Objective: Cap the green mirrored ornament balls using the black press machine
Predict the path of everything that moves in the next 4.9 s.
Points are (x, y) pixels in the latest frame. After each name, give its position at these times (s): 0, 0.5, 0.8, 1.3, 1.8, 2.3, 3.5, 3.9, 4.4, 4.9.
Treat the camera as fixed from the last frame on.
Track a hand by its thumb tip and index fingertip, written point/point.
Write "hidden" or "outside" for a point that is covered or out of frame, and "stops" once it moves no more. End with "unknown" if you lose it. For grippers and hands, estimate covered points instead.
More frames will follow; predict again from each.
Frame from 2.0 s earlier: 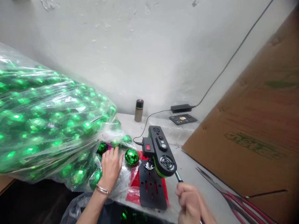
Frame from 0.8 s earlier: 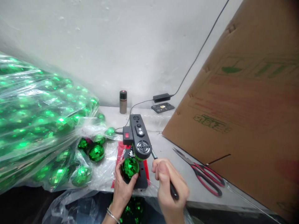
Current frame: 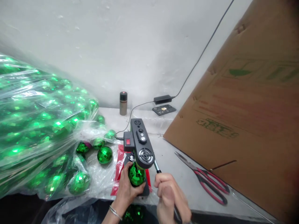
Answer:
green mirrored ornament ball: (105, 155) (105, 155) (105, 155) (105, 155) (105, 155) (105, 155) hidden (133, 174) (135, 175) (127, 169)
press lever with black grip: (167, 194) (167, 194) (167, 195) (166, 193) (166, 193) (161, 191) (171, 188) (170, 189) stops
right hand: (164, 184)/(155, 197) (165, 185)/(156, 200) (167, 184)/(157, 199) (165, 186)/(156, 200) (164, 185)/(157, 200) (162, 189)/(152, 198) (166, 170)/(159, 191) (165, 174)/(158, 191) (165, 177)/(158, 193) (164, 177)/(158, 196)

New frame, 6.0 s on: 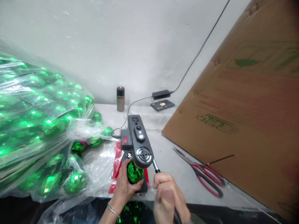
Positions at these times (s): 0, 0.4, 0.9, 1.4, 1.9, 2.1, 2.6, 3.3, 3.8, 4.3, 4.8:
green mirrored ornament ball: (135, 172) (135, 172) (135, 173) (135, 173) (133, 175) (129, 201) hidden hidden hidden hidden hidden
green mirrored ornament ball: (95, 141) (95, 141) (95, 141) (95, 141) (95, 141) (95, 141) (98, 138) (117, 171) (124, 171) (130, 170) (120, 170)
press lever with black grip: (166, 194) (166, 194) (165, 192) (165, 191) (171, 187) (168, 192) (166, 191) (171, 191) stops
left hand: (139, 178)/(129, 161) (139, 178)/(130, 160) (139, 178)/(130, 160) (139, 177)/(131, 159) (140, 182)/(130, 162) (136, 203)/(118, 171) (103, 138)/(97, 135) (119, 168)/(110, 159) (128, 178)/(117, 157) (131, 177)/(125, 161) (119, 171)/(114, 163)
right hand: (167, 185)/(155, 201) (167, 185)/(155, 200) (168, 185)/(156, 198) (164, 183)/(154, 198) (167, 169)/(161, 194) (165, 175)/(158, 197) (163, 179)/(155, 193) (165, 171)/(159, 194) (163, 171)/(159, 194) (163, 173)/(159, 193) (164, 174)/(158, 194)

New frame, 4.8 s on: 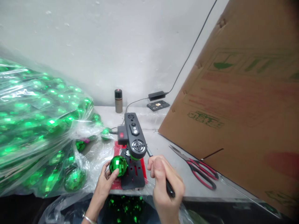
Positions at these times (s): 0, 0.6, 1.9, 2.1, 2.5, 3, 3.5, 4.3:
green mirrored ornament ball: (118, 167) (127, 168) (134, 169) (134, 169) (134, 169) (134, 169) (134, 167) hidden
press lever with black grip: (161, 174) (160, 175) (159, 180) (159, 180) (158, 180) (158, 181) (155, 180) (158, 176)
left hand: (118, 167)/(113, 161) (128, 172)/(123, 158) (137, 176)/(130, 158) (137, 176)/(130, 158) (136, 175)/(130, 158) (137, 175)/(130, 158) (137, 174)/(131, 157) (111, 138)/(105, 131)
right hand: (156, 161)/(150, 179) (155, 162)/(149, 179) (157, 172)/(150, 188) (157, 172)/(149, 187) (158, 173)/(149, 189) (158, 173)/(149, 188) (158, 174)/(148, 188) (154, 167)/(149, 182)

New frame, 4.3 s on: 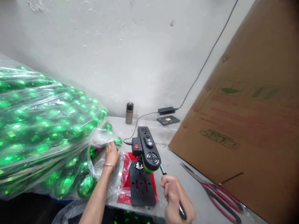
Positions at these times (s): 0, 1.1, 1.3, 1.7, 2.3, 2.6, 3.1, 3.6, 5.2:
green mirrored ornament ball: (117, 143) (138, 177) (140, 181) (136, 178) (140, 178) (144, 181) (144, 182) (144, 182) hidden
left hand: (121, 148)/(115, 140) (140, 184)/(130, 167) (141, 190)/(133, 170) (136, 182)/(128, 168) (139, 184)/(130, 168) (146, 189)/(135, 170) (145, 189)/(135, 172) (146, 190)/(137, 171) (107, 167)/(105, 159)
right hand: (169, 182)/(164, 198) (172, 174)/(165, 191) (171, 176)/(166, 192) (172, 176)/(166, 193) (170, 178)/(165, 192) (171, 179)/(166, 193) (171, 188)/(162, 201) (171, 188)/(162, 203) unknown

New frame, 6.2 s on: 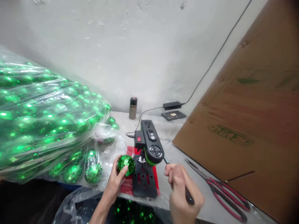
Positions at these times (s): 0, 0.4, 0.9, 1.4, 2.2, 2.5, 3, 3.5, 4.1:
green mirrored ornament ball: (126, 166) (138, 168) (138, 166) (139, 167) (143, 173) (145, 175) (148, 177) (146, 177) (145, 175)
left hand: (124, 164)/(121, 154) (140, 176)/(137, 163) (136, 171)/(125, 158) (138, 166)/(129, 156) (144, 182)/(135, 165) (147, 184)/(138, 167) (150, 185)/(141, 165) (148, 188)/(140, 166) (146, 183)/(140, 164)
right hand: (176, 166)/(170, 187) (174, 171)/(167, 185) (174, 172)/(169, 187) (174, 174)/(169, 188) (174, 176)/(167, 187) (175, 171)/(167, 185) stops

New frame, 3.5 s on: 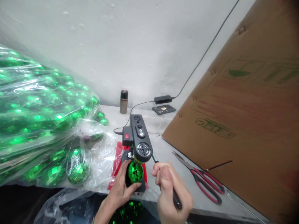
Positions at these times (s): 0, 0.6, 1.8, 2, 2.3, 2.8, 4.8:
press lever with black grip: (167, 182) (168, 183) (163, 187) (163, 187) (163, 187) (159, 187) (167, 180)
right hand: (164, 168)/(156, 185) (163, 168)/(157, 185) (162, 179)/(152, 195) (162, 179)/(152, 196) (162, 180)/(152, 195) (162, 182)/(151, 196) (163, 163)/(157, 183)

